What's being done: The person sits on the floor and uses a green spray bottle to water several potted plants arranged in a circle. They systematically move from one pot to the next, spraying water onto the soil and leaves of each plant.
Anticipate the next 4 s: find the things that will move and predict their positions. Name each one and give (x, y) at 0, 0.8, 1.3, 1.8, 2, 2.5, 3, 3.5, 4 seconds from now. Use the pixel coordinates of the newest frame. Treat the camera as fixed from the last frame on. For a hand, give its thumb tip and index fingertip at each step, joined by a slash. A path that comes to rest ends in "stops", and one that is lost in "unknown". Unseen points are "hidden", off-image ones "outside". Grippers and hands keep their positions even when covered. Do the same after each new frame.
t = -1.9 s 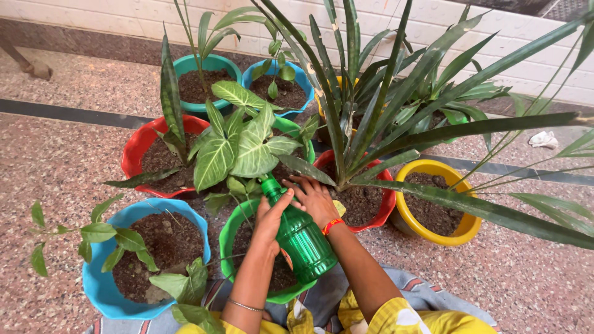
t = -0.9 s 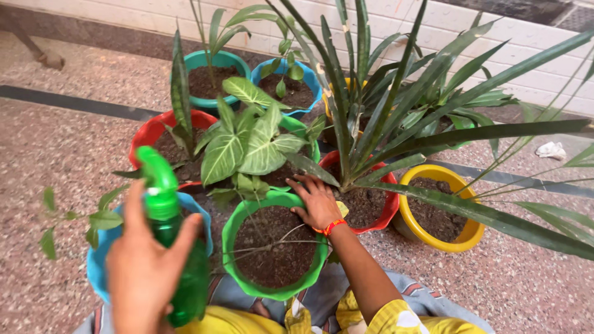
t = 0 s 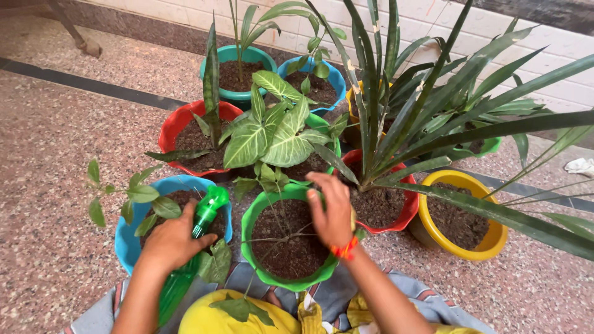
green spray bottle: (187, 260) (160, 271) (158, 265) (158, 265) (159, 264) (160, 264) (162, 260) (209, 224) (219, 218)
left hand: (214, 238)/(191, 199) (204, 245)/(184, 212) (204, 243)/(188, 207) (203, 246)/(189, 209) (201, 247)/(190, 205) (204, 245)/(190, 206) (206, 241)/(192, 202) (233, 196)/(210, 165) (224, 185)/(222, 179)
right hand: (312, 191)/(311, 176) (223, 244)/(226, 225) (227, 241)/(224, 224) (228, 244)/(224, 224) (227, 244)/(224, 223) (225, 245)/(225, 224) (224, 244)/(226, 225) (257, 226)/(254, 219) (305, 195)/(312, 171)

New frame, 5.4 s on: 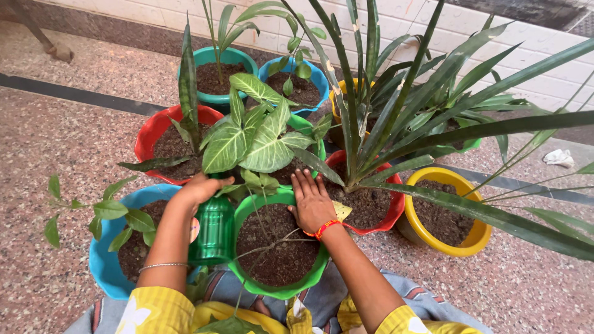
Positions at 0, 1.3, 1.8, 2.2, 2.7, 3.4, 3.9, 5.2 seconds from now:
green spray bottle: (213, 226) (246, 246) (322, 250) (341, 251) (376, 260) (370, 260) (368, 261) (338, 278)
left hand: (232, 181)/(227, 172) (240, 200)/(235, 174) (316, 197)/(299, 189) (335, 219)/(323, 196) (331, 301)/(332, 265) (274, 304)/(264, 289) (321, 282)/(303, 254) (299, 245)/(293, 239)
right hand: (289, 207)/(296, 174) (289, 206)/(295, 175) (317, 203)/(304, 188) (326, 216)/(320, 196) (358, 226)/(354, 207) (357, 226)/(354, 211) (355, 227)/(352, 210) (320, 247)/(318, 210)

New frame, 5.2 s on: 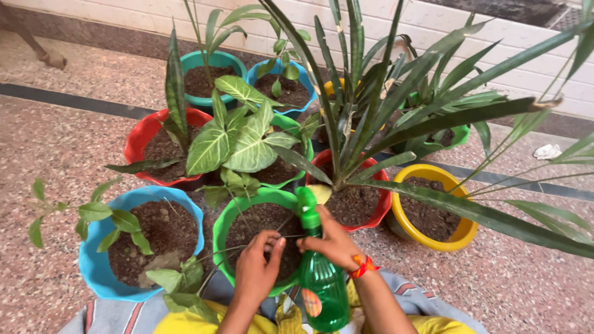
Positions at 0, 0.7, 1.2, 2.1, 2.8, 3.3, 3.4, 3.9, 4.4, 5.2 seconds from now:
green spray bottle: (321, 274) (292, 284) (291, 287) (289, 288) (289, 288) (289, 289) (289, 289) (289, 289) (298, 293) (346, 269)
left hand: (283, 242)/(277, 236) (300, 258)/(276, 225) (302, 261)/(275, 222) (302, 262)/(285, 225) (300, 259)/(283, 224) (301, 259)/(279, 222) (302, 259)/(277, 222) (302, 260)/(287, 229) (305, 273)/(289, 222) (330, 265)/(335, 222)
right hand: (303, 243)/(302, 207) (282, 247)/(278, 240) (283, 250)/(278, 242) (283, 249)/(279, 243) (282, 247)/(278, 242) (283, 248)/(279, 240) (283, 247)/(279, 239) (284, 247)/(280, 240) (293, 258)/(286, 236) (344, 228)/(351, 217)

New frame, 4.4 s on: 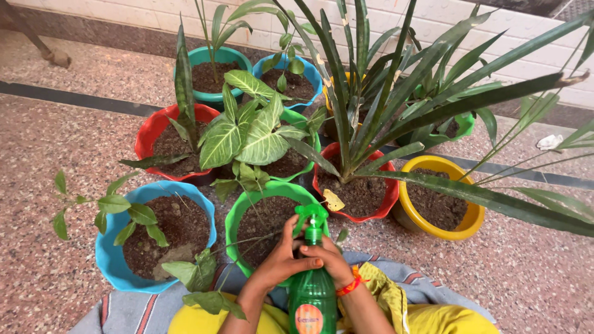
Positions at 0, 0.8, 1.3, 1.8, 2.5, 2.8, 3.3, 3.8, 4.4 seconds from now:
green spray bottle: (312, 283) (356, 260) (366, 255) (367, 250) (361, 248) (363, 250) (365, 251) (358, 259) (354, 258)
left hand: (319, 263)/(300, 214) (342, 255)/(346, 213) (338, 236)/(351, 208) (345, 233)/(352, 204) (340, 232)/(355, 216) (336, 233)/(355, 217) (343, 237)/(356, 212) (337, 236)/(338, 203) (337, 243)/(342, 209)
right hand: (305, 249)/(297, 229) (353, 220)/(359, 210) (359, 217)/(364, 210) (363, 214)/(363, 207) (361, 216)/(367, 201) (361, 217)/(366, 202) (362, 217)/(367, 201) (346, 233)/(353, 204) (347, 229)/(352, 201)

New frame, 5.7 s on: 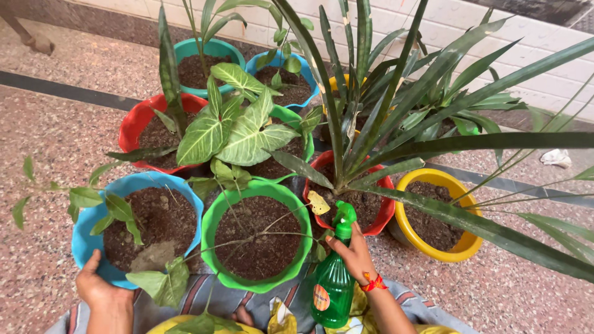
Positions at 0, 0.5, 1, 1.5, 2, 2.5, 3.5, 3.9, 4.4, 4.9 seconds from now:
green spray bottle: (334, 276) (335, 278) (351, 269) (351, 265) (356, 267) (360, 264) (372, 268) (371, 265) (369, 265) (365, 265)
blue pot with small leafy plant: (138, 229) (136, 229) (158, 226) (158, 226) (158, 226) (158, 226) (158, 226) (158, 226) (142, 222) (168, 222)
green pot with thin-stemmed plant: (256, 236) (256, 236) (256, 236) (256, 236) (257, 237) (262, 233) (284, 218) stops
left hand: (97, 250)/(101, 234) (92, 250)/(88, 243) (365, 306)/(346, 243) (356, 278)/(333, 234) (295, 268)/(295, 261) (300, 270)/(300, 268) (314, 260)/(313, 260) (161, 221)/(158, 232) (204, 217)/(191, 215) (224, 223)/(220, 225)
right hand: (329, 240)/(335, 221) (331, 239)/(336, 218) (342, 238)/(350, 219) (346, 231)/(354, 216) (349, 235)/(367, 213) (353, 235)/(371, 211) (370, 236)/(394, 216) (371, 234)/(393, 216) (370, 235)/(389, 219) (368, 233)/(388, 216)

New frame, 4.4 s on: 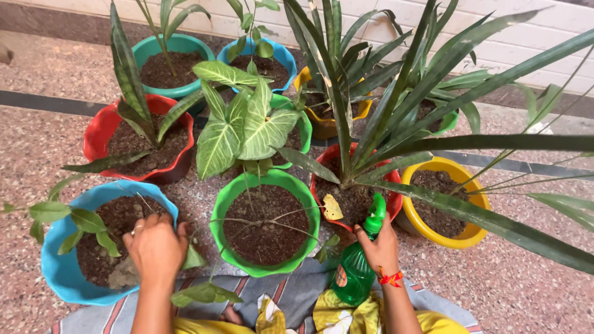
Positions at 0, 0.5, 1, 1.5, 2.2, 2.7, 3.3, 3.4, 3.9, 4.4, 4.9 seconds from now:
green spray bottle: (358, 260) (354, 260) (359, 256) (340, 282) (293, 285) (291, 285) (287, 288) (288, 288) (288, 286) (290, 289) (284, 290)
blue pot with small leafy plant: (110, 242) (140, 239) stops
left hand: (183, 227)/(168, 227) (205, 232)/(200, 234) (208, 235)/(203, 236) (198, 240)/(190, 220) (282, 262)/(257, 234) (299, 274)/(270, 243) (303, 278)/(266, 230) (302, 281)/(267, 231) (308, 295)/(268, 233) (304, 289)/(282, 254) (302, 286)/(285, 230)
right hand: (357, 229)/(375, 211) (355, 227)/(374, 208) (358, 224)/(377, 203) (338, 250)/(350, 220) (280, 262)/(281, 249) (279, 260)/(278, 245) (280, 258)/(276, 241) (279, 258)/(275, 240) (280, 256)/(281, 234) (282, 253)/(284, 241) (305, 245)/(289, 233)

